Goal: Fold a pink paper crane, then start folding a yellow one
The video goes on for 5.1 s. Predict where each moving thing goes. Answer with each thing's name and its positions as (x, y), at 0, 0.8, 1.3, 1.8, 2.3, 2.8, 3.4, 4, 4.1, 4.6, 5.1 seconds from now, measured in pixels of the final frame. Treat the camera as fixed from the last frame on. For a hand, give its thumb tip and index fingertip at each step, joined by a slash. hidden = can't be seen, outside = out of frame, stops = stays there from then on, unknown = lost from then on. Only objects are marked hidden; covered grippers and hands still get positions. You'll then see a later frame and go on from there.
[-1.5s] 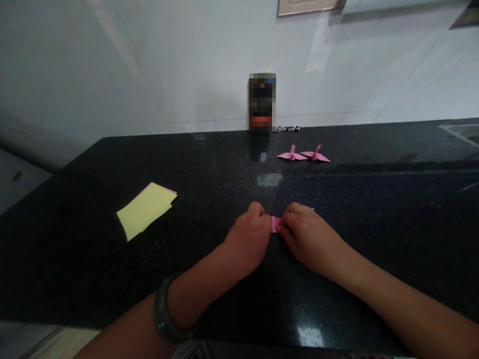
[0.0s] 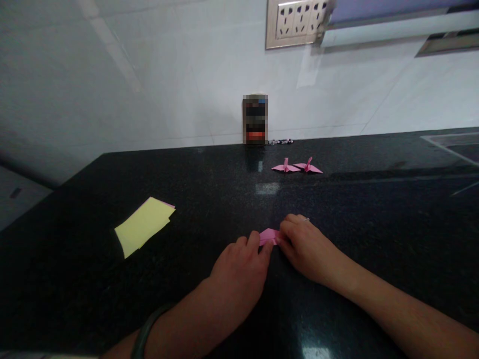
partly folded pink paper crane: (269, 236) (270, 236) (271, 238) (272, 243) stops
left hand: (258, 261)/(274, 244) (258, 267)/(262, 257) (266, 258)/(262, 244) (264, 262)/(270, 232) (264, 254)/(270, 259) (263, 250)/(269, 252) (264, 248)/(267, 253) stops
right hand: (281, 235)/(285, 243) (292, 259)/(278, 253) (298, 253)/(286, 252) (293, 245)/(279, 242) (280, 252)/(280, 254) (282, 248)/(276, 253) (277, 248)/(276, 254) stops

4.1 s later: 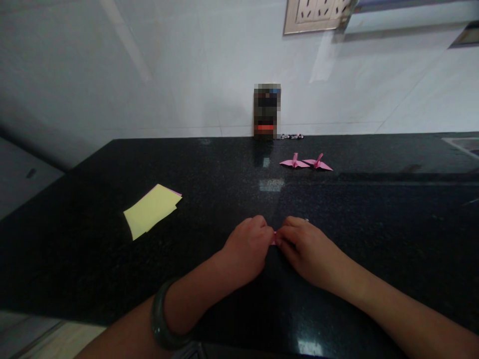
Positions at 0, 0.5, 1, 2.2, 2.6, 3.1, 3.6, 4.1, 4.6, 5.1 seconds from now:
partly folded pink paper crane: (274, 237) (276, 239) (276, 238) (278, 238) (277, 238) (274, 236) (279, 242) (293, 222) (285, 226) (285, 227)
left hand: (271, 240)/(270, 245) (271, 239)/(270, 243) (269, 237)/(269, 244) (268, 258)/(273, 248) (265, 264)/(265, 258) (266, 268)/(265, 260) (268, 242)/(268, 245) (289, 229)/(289, 232) (287, 234)/(289, 250) (288, 233)/(296, 250)
right hand: (281, 239)/(281, 250) (283, 240)/(283, 250) (282, 239)/(282, 248) (292, 259)/(282, 255) (304, 264)/(282, 253) (284, 255)/(276, 244) (286, 239)/(282, 240) (299, 222)/(302, 228) (298, 236)/(298, 245) (297, 236)/(290, 240)

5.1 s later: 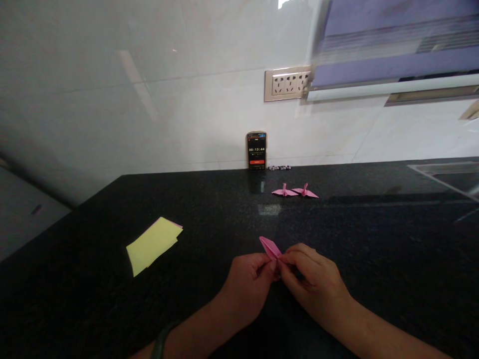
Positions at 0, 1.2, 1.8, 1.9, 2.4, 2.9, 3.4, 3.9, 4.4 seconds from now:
left hand: (276, 261)/(284, 277) (272, 267)/(278, 273) (270, 262)/(274, 262) (273, 265)/(278, 266) (276, 269)/(279, 272) (271, 259)/(271, 258) (276, 258)/(280, 264) (278, 257)/(278, 264) (268, 247)/(271, 254)
right hand: (283, 264)/(279, 268) (281, 268)/(274, 266) (281, 258)/(276, 261) (281, 259)/(275, 262) (281, 260)/(273, 262) (280, 259)/(280, 266) (279, 259)/(285, 269) (280, 258)/(277, 263) (273, 268)/(275, 272)

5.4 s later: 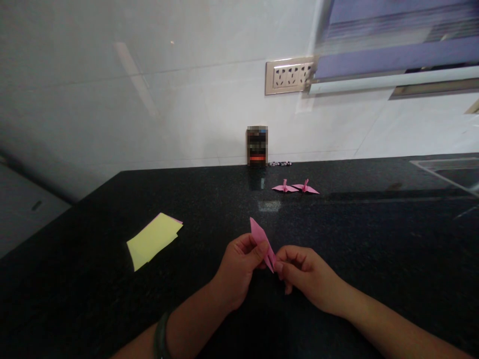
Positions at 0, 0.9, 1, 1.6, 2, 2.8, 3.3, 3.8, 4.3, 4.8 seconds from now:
partly folded pink paper crane: (263, 244) (268, 251) (268, 252) (262, 246) (264, 245) (265, 244) (285, 276) (275, 253) (277, 254) (279, 257)
left hand: (269, 242)/(270, 251) (273, 251)/(275, 261) (273, 252)/(275, 262) (265, 244)/(267, 253) (269, 245)/(270, 251) (269, 242)/(272, 252) (290, 283)/(284, 288) (282, 256)/(282, 260) (281, 259)/(269, 246) (281, 263)/(279, 258)
right hand: (273, 264)/(279, 276) (269, 262)/(281, 280) (269, 263)/(282, 280) (276, 270)/(278, 285) (269, 264)/(269, 266) (283, 240)/(278, 251) (277, 256)/(285, 266) (278, 255)/(283, 255) (280, 257)/(281, 256) (285, 261)/(285, 265)

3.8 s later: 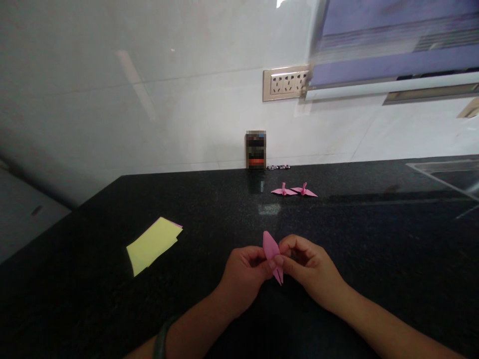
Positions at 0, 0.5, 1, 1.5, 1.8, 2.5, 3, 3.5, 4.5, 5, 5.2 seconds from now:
partly folded pink paper crane: (274, 256) (275, 258) (277, 261) (277, 258) (275, 256) (277, 248) (289, 256) (278, 246) (279, 249) (275, 257) (277, 261)
left hand: (280, 260)/(281, 264) (279, 262)/(268, 250) (279, 267)/(278, 262) (279, 259)/(277, 255) (277, 259)/(277, 255) (280, 257)/(284, 262) (279, 262)/(283, 274) (272, 252)/(274, 266) (272, 251)/(277, 251) (276, 260)/(275, 254) (277, 262)/(274, 258)
right hand: (276, 259)/(281, 258) (278, 261)/(279, 259) (283, 265)/(283, 268) (286, 261)/(280, 267) (283, 255)/(281, 248) (280, 253)/(284, 263) (275, 258)/(279, 267) (276, 254)/(278, 263) (281, 251)/(284, 257) (279, 261)/(279, 258) (278, 261)/(279, 259)

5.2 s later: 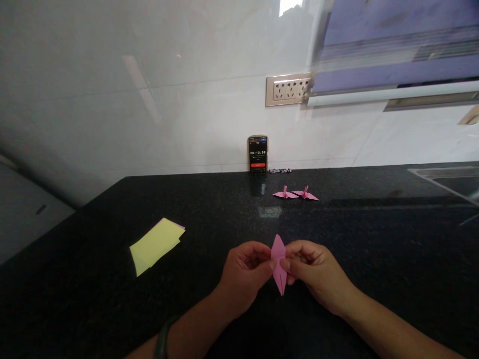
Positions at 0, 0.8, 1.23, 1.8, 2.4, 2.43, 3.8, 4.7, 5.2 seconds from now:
partly folded pink paper crane: (279, 263) (278, 265) (277, 263) (277, 270) (278, 260) (278, 260) (271, 260) (281, 253) (281, 267)
left hand: (280, 264)/(277, 260) (283, 263)/(286, 261) (277, 259)/(287, 263) (279, 260)/(280, 273) (285, 266)/(286, 283) (285, 267)/(285, 284) (270, 247)/(272, 264) (284, 271)/(281, 263) (272, 266)/(282, 269)
right hand: (281, 263)/(281, 261) (290, 260)/(278, 252) (282, 261)/(282, 264) (280, 263)/(282, 272) (284, 256)/(285, 260) (283, 257)/(284, 260) (276, 270)/(275, 280) (283, 259)/(286, 269) (292, 268)/(276, 264)

